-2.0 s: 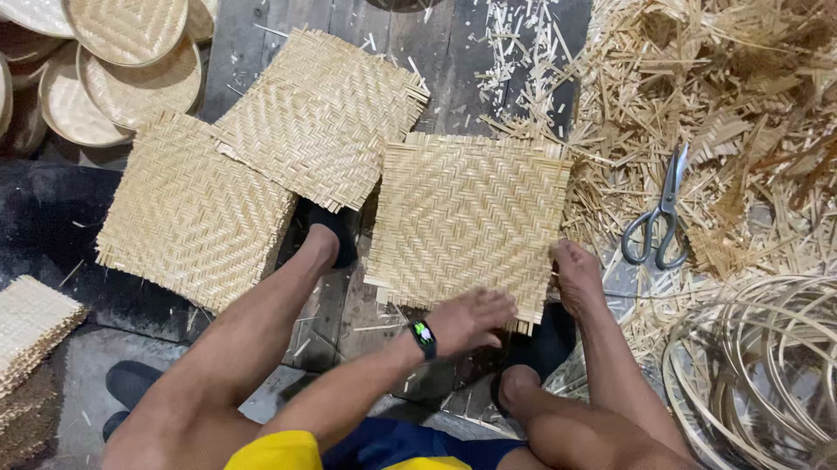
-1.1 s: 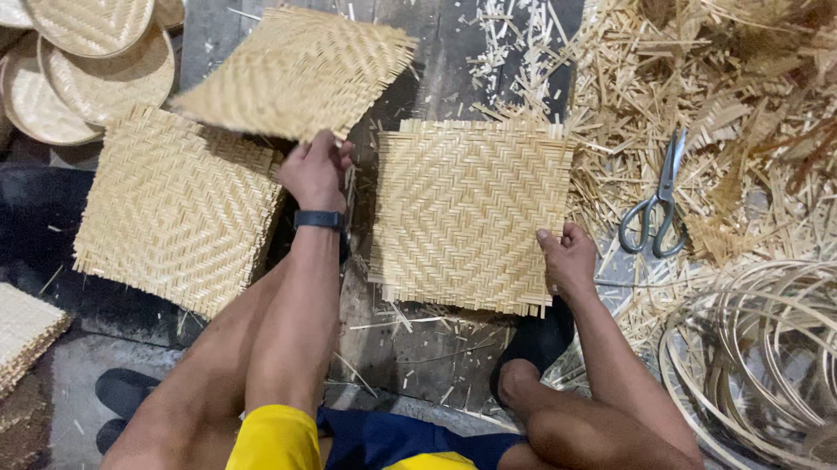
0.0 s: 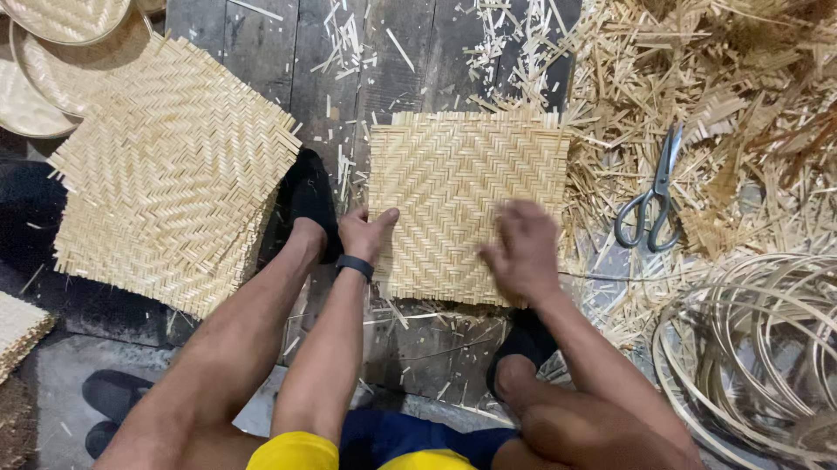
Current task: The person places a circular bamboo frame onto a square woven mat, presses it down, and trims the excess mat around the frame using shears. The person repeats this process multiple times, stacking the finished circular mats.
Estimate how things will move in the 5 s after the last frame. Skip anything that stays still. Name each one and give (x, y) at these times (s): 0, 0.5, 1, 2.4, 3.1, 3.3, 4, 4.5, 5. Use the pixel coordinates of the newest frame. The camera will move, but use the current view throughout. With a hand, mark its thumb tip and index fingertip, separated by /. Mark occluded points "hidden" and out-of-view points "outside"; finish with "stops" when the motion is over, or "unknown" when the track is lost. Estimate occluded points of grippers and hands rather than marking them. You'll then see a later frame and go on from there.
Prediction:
square woven bamboo mat: (467, 206) (516, 222) (467, 199) stops
circular bamboo hoop: hidden hidden hidden outside outside outside (562, 350) (555, 377) (552, 212)
left hand: (394, 214)/(384, 214) (485, 291)/(488, 286) (395, 212)/(383, 220) (379, 198)/(363, 198) (393, 162)/(349, 132) (476, 137)/(482, 127) (498, 260)/(491, 292) (501, 253)/(483, 289) (493, 293)/(474, 257)
right hand: (479, 252)/(497, 209) (466, 259)/(469, 221) (461, 248)/(466, 206) outside outside outside (526, 275)/(587, 263) (495, 286)/(562, 283) (747, 218)/(694, 195)

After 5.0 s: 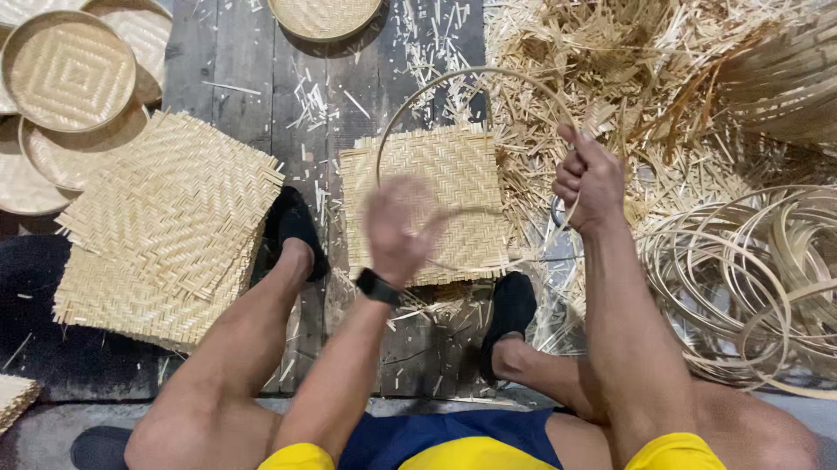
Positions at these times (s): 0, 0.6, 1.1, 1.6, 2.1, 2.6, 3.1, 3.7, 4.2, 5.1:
square woven bamboo mat: (426, 202) (426, 202) (426, 202) (426, 202) (426, 202) (426, 202) (426, 202) (424, 188) (419, 190) (421, 222)
circular bamboo hoop: (477, 170) (443, 209) (419, 204) (425, 209) (422, 212) (422, 215) (420, 215) (427, 197) (421, 194) (421, 225)
left hand: (447, 208)/(429, 184) (338, 177)/(339, 204) (341, 204)/(346, 210) (360, 224)/(351, 220) (359, 227)/(354, 226) (358, 231)/(354, 229) (358, 228)/(353, 228) (413, 143)/(407, 138) (408, 143)/(407, 140) (402, 162)/(398, 174)
right hand: (583, 132)/(555, 133) (534, 152)/(518, 149) (487, 191)/(492, 183) (487, 194)/(489, 186) (486, 195)/(487, 189) (486, 201)/(490, 196) (485, 204)/(487, 199) (420, 253)/(401, 222) (416, 149)/(416, 131) (453, 171)/(462, 187)

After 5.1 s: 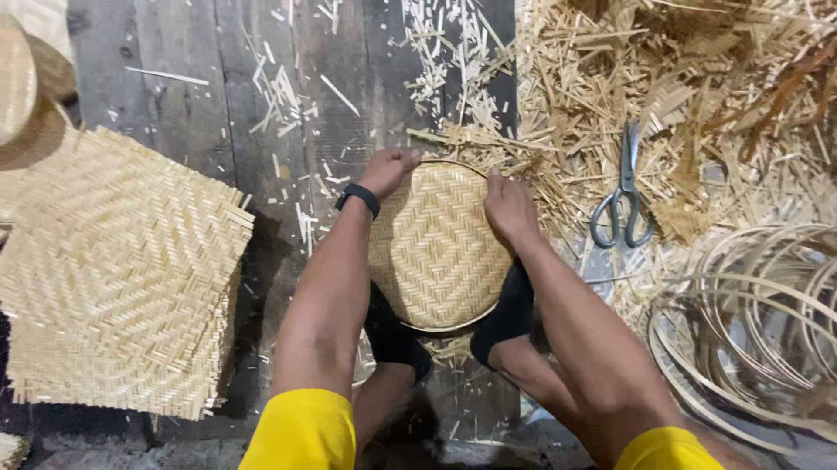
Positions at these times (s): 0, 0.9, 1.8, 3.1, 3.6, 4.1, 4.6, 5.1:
square woven bamboo mat: (439, 244) (436, 250) (431, 228) (463, 253) (459, 263) (455, 248) (463, 250) (458, 254)
circular bamboo hoop: (439, 245) (441, 247) (431, 226) (461, 252) (457, 262) (454, 247) stops
metal shears: (626, 188) (626, 188) (626, 188) (626, 188) (626, 188) (603, 221) (540, 230) (535, 219)
left hand: (416, 155)/(410, 168) (352, 227)/(361, 237) (335, 232)/(346, 235) (444, 274)/(400, 245) (460, 255)/(419, 223) (500, 268)/(470, 211) (500, 284)/(486, 220) (484, 297)/(493, 234)
right hand: (487, 177)/(496, 191) (362, 192)/(408, 194) (542, 271)/(542, 251) (478, 249)/(476, 202) (579, 212)/(586, 202) (591, 246)/(596, 244) (547, 251)/(568, 239) (545, 233)/(559, 217)

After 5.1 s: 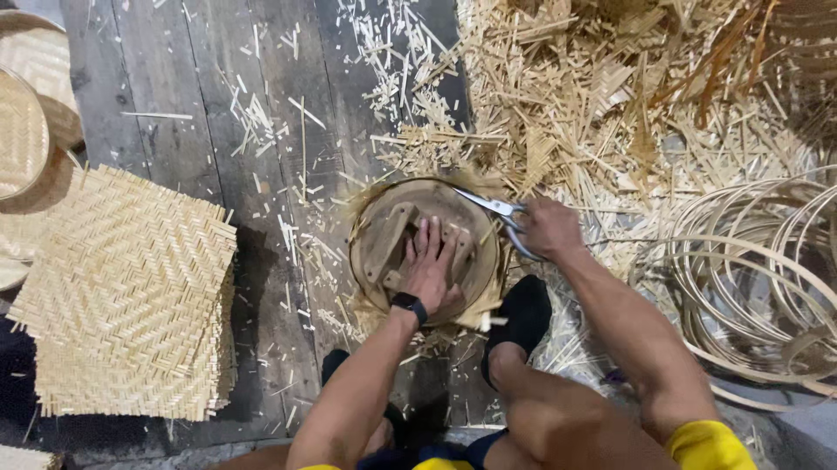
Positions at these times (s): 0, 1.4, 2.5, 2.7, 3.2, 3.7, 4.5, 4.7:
square woven bamboo mat: (426, 252) (419, 252) (408, 261) (407, 258) (407, 254) (406, 254) (405, 245) (405, 247)
round wooden mold: (426, 252) (419, 252) (408, 261) (407, 258) (407, 254) (406, 254) (405, 245) (405, 247)
circular bamboo hoop: (426, 252) (419, 252) (408, 261) (407, 258) (407, 254) (406, 254) (405, 245) (405, 247)
metal shears: (504, 211) (484, 199) (499, 210) (481, 205) (481, 205) (478, 207) (498, 207) (481, 203)
left hand: (458, 291)/(457, 230) (456, 283)/(428, 234) (430, 287)/(419, 233) (463, 259)/(406, 218) (452, 283)/(422, 223) (438, 297)/(431, 233) (439, 282)/(412, 232) (463, 256)/(415, 224)
right hand: (513, 223)/(528, 207) (510, 208)/(517, 195) (515, 223)/(528, 217) (488, 216)/(509, 200) (492, 217)/(512, 200) (486, 212)/(508, 196) (513, 219)/(527, 209) (489, 216)/(509, 188)

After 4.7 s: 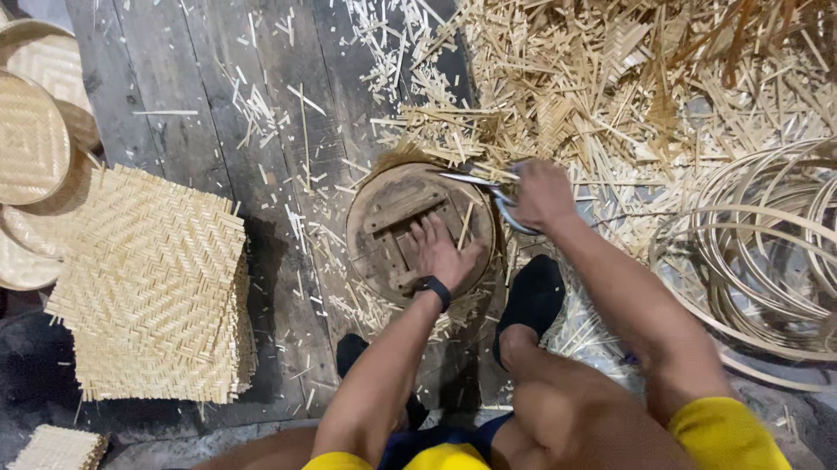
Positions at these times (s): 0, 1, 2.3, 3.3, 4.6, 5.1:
square woven bamboo mat: (420, 234) (432, 235) (429, 244) (441, 247) (433, 239) (432, 221)
round wooden mold: (420, 234) (431, 235) (428, 244) (442, 251) (436, 238) (434, 220)
circular bamboo hoop: (420, 234) (432, 235) (429, 244) (441, 247) (433, 239) (432, 221)
metal shears: (497, 187) (486, 176) (531, 164) (596, 149) stops
left hand: (478, 242)/(430, 211) (464, 288)/(450, 230) (431, 306)/(448, 261) (464, 183)/(454, 175) (386, 280)/(392, 285) (410, 286)/(412, 292)
right hand: (505, 200)/(525, 170) (511, 185)/(527, 168) (543, 184)/(554, 176) (499, 222)/(512, 232) (503, 245)/(507, 243) (502, 237)/(508, 238)

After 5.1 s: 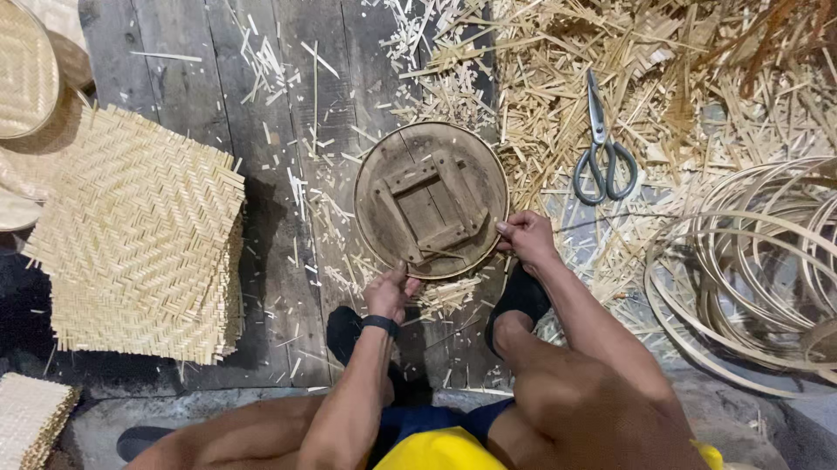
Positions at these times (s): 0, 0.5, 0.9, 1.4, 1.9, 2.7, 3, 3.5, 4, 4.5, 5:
square woven bamboo mat: (432, 201) (424, 184) (413, 171) (343, 78) outside stops
square woven bamboo mat: (136, 211) (136, 211) (136, 211) (136, 211) (123, 234) (322, 150) (420, 193) (427, 191) (460, 173) (438, 186) (406, 187)
round wooden mold: (432, 201) (427, 187) (494, 212) (570, 215) (454, 212) (437, 198) (431, 197) (420, 195) (407, 192) hidden hidden
circular bamboo hoop: (432, 201) (424, 184) (413, 171) (343, 78) outside stops
left hand: (401, 266)/(402, 272) (376, 228)/(368, 232) (348, 217)/(355, 214) (319, 162)/(344, 152) (230, 240)/(186, 223) (367, 232)/(375, 196) (456, 294)/(465, 263) (363, 222)/(347, 221) (427, 259)/(425, 262) (359, 216)/(344, 209) (347, 216)/(322, 211)
right hand: (499, 224)/(505, 225) (428, 209)/(439, 181) (527, 220)/(509, 198) (619, 241)/(588, 204) (503, 203)/(473, 183) (509, 208)/(497, 222) (501, 210)/(514, 199) (479, 222)/(507, 184) (435, 252)/(434, 211) (425, 248)/(425, 204) (665, 219)/(708, 198)

